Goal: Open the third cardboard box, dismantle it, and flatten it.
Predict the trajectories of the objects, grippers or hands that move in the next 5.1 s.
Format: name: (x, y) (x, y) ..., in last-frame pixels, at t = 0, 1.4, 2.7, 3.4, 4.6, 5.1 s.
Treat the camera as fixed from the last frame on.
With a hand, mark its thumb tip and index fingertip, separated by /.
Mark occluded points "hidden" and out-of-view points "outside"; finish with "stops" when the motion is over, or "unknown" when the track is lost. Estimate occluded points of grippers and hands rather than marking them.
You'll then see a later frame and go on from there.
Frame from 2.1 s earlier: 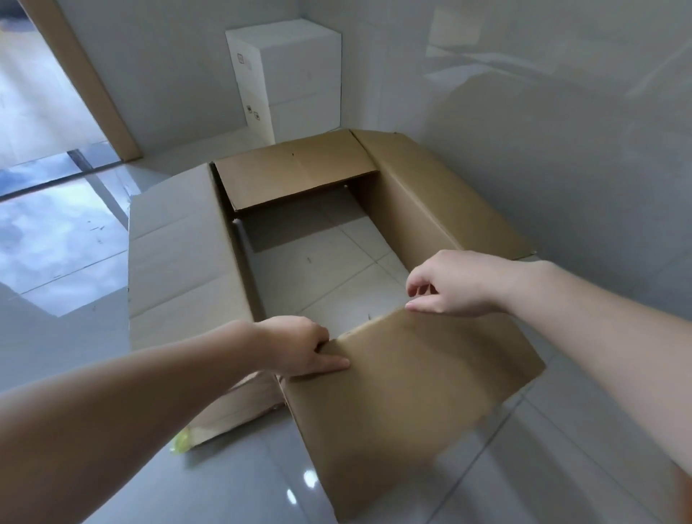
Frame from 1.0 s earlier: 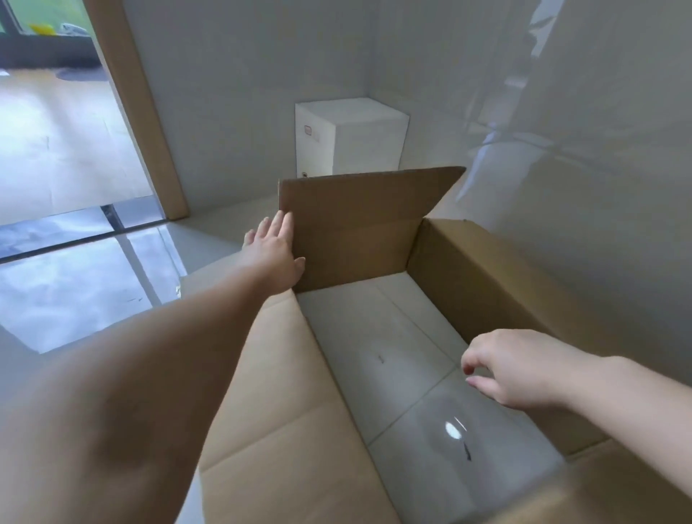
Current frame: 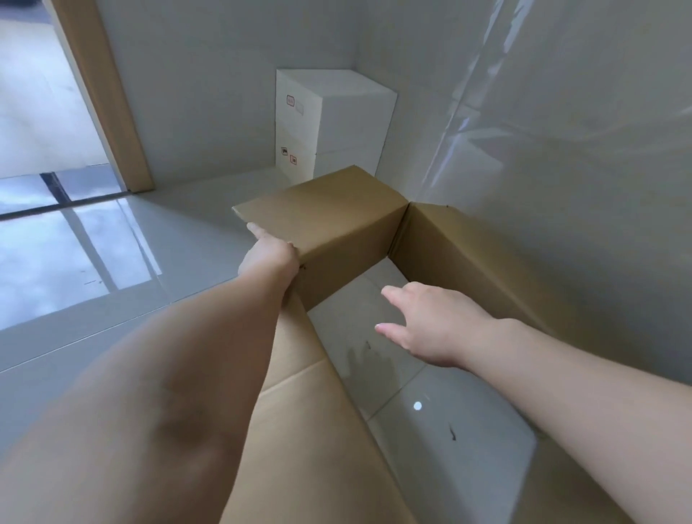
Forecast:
large brown cardboard box: (378, 335) (487, 436) (467, 396) (506, 386) (592, 409) (555, 423)
left hand: (282, 244)/(248, 223) outside outside (595, 488)/(636, 459) (601, 342)/(603, 329) (615, 352)/(643, 312)
right hand: (374, 319)/(386, 295) (591, 416)/(611, 365) (588, 420)/(592, 377) (663, 372)/outside outside (641, 361)/(673, 372)

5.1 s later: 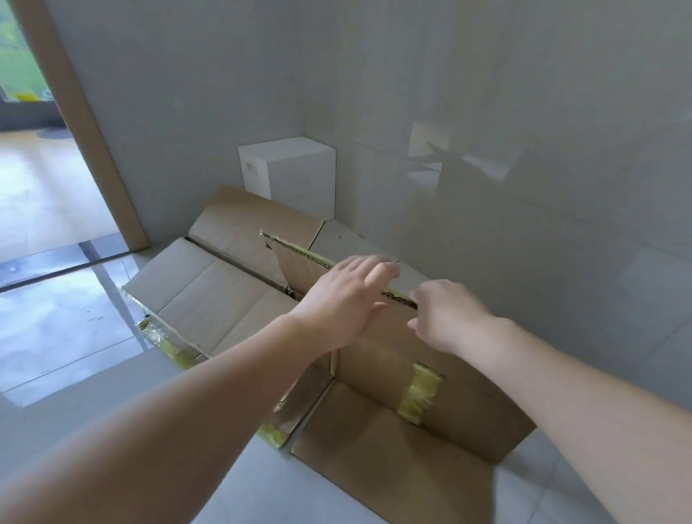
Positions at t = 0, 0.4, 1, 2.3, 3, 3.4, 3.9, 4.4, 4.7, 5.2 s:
large brown cardboard box: (341, 357) (324, 358) (330, 352) (352, 363) (350, 353) (357, 362) (376, 87) (273, 355) (266, 399) (296, 414)
left hand: (375, 304)/(384, 275) (244, 393)/(257, 342) (308, 298)/(312, 246) (310, 255)/(302, 223) (311, 309)/(311, 291) (303, 286)/(311, 285) (309, 63)/(339, 53) (203, 323)/(231, 323) (175, 372)/(204, 370) (260, 397)/(255, 368)
right hand: (413, 313)/(423, 315) (422, 314)/(424, 315) (437, 334)/(435, 333) (365, 334)/(393, 343) (373, 309)/(406, 315) (460, 331)/(465, 326) (510, 127)/(511, 124) (295, 426)/(295, 429) (247, 496)/(252, 498) (281, 496)/(299, 441)

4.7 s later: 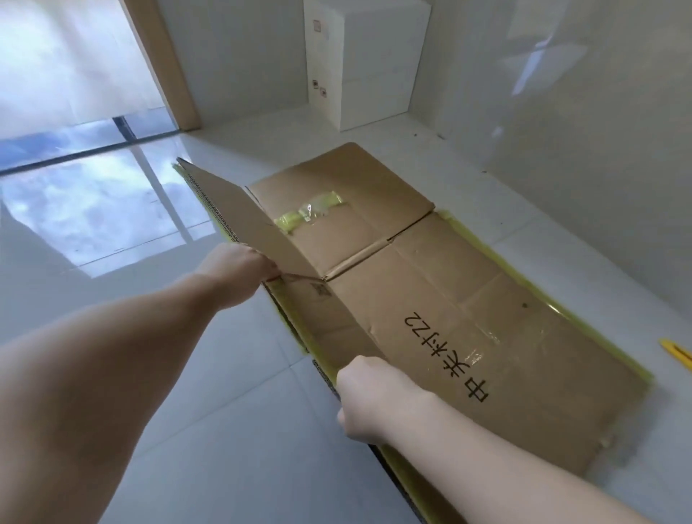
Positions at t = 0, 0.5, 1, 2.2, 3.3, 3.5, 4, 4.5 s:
large brown cardboard box: (400, 313) (397, 335) (393, 333) (534, 411) stops
small SF cardboard box with white labels: hidden hidden hidden outside outside (300, 18) outside outside
left hand: (258, 266)/(286, 267) (341, 302)/(332, 272) (382, 277)/(372, 250) outside (75, 225)/(60, 241) (333, 53)/(322, 81) outside outside
right hand: (352, 402)/(363, 407) (368, 399)/(384, 351) (452, 337)/(478, 312) (203, 322)/(202, 271) (256, 290)/(285, 236) (407, 155)/(413, 165) outside (690, 221)/(681, 216)

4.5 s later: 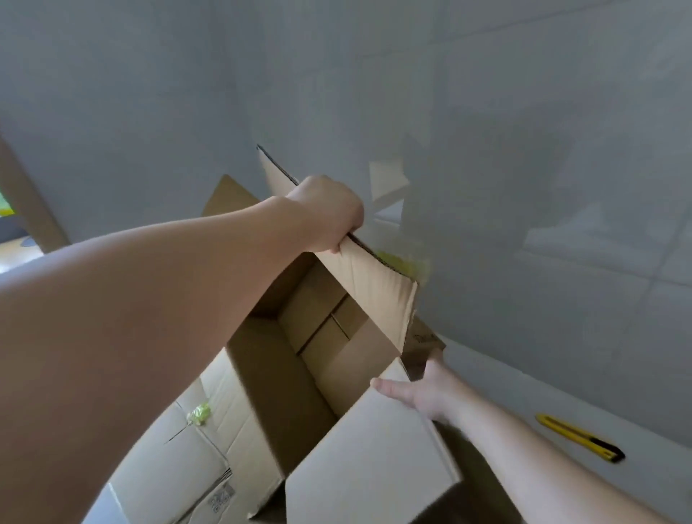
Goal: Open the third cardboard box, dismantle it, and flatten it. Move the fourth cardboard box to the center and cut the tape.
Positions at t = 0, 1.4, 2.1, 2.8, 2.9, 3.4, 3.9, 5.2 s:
small SF cardboard box with white labels: (330, 346) (269, 426) (293, 420) (335, 416) (333, 418) (317, 418) (308, 418) (308, 406)
yellow utility knife: (581, 438) (581, 438) (581, 438) (562, 429) (569, 432) (511, 406) (460, 399) (451, 386)
left hand: (336, 242)/(336, 231) outside (415, 394)/(404, 359) (415, 392)/(411, 343) (416, 392)/(411, 342) (423, 409)/(417, 355) outside/(421, 430) (407, 519)/(407, 415)
right hand: (367, 377)/(414, 351) (329, 479)/(319, 432) (468, 431)/(458, 400) (584, 443)/(579, 434) (586, 447)/(583, 439) (521, 419)/(508, 401) (464, 413)/(455, 411) (453, 377)/(454, 399)

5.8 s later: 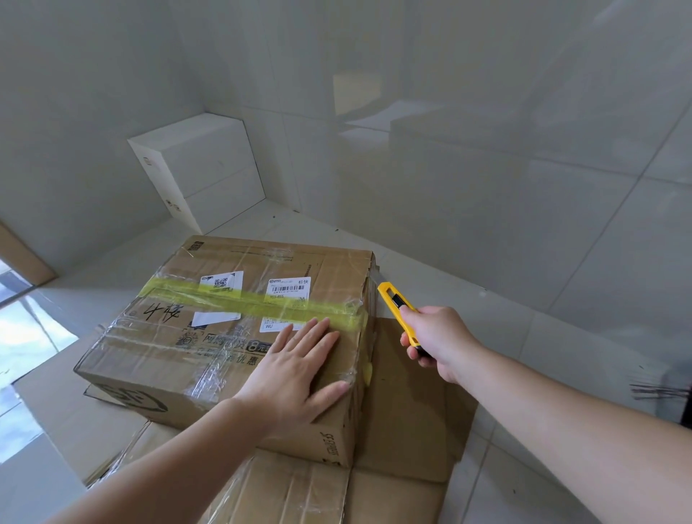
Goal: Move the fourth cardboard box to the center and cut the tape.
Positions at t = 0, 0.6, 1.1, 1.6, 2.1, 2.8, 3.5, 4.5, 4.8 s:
small SF cardboard box with white labels: (238, 330) (239, 332) (240, 332) (239, 333) (239, 332) (238, 335) (252, 336) (213, 329) (218, 320)
yellow utility knife: (402, 316) (411, 340) (406, 350) (401, 349) (407, 397) (437, 448) (324, 363) (248, 339) (208, 344)
left hand: (350, 383)/(340, 322) (360, 369)/(332, 349) (356, 358)/(347, 372) (356, 363)/(348, 374) (358, 357)/(353, 367) (321, 322)/(310, 345) (188, 324)/(176, 304) (116, 318)/(100, 297) (125, 300)/(106, 282)
right hand: (405, 306)/(400, 317) (411, 331)/(407, 347) (404, 342)/(393, 351) (402, 343)/(389, 350) (396, 381)/(380, 384) (428, 437)/(407, 437) (334, 357)/(340, 370) (273, 343)/(282, 351) (240, 350)/(244, 362)

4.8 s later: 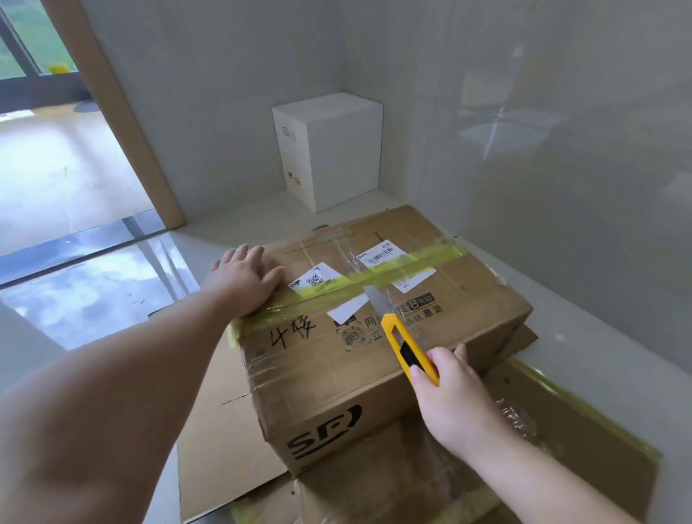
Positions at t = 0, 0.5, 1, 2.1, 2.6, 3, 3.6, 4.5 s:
small SF cardboard box with white labels: (373, 313) (370, 313) (335, 297) (434, 303) stops
yellow utility knife: (409, 349) (377, 362) (430, 311) (572, 398) (549, 413) (541, 409) (535, 406) (500, 438)
left hand: (279, 267)/(260, 244) (282, 267)/(260, 249) (287, 342)/(259, 296) (427, 378)/(381, 369) (426, 374)/(384, 368) (426, 370)/(386, 368) (427, 373)/(383, 368) (428, 371)/(379, 371)
right hand: (414, 358)/(419, 374) (380, 365)/(383, 389) (430, 310)/(439, 329) (575, 388)/(563, 377) (550, 402)/(536, 392) (543, 398)/(528, 388) (540, 399)/(520, 376) (503, 431)/(478, 412)

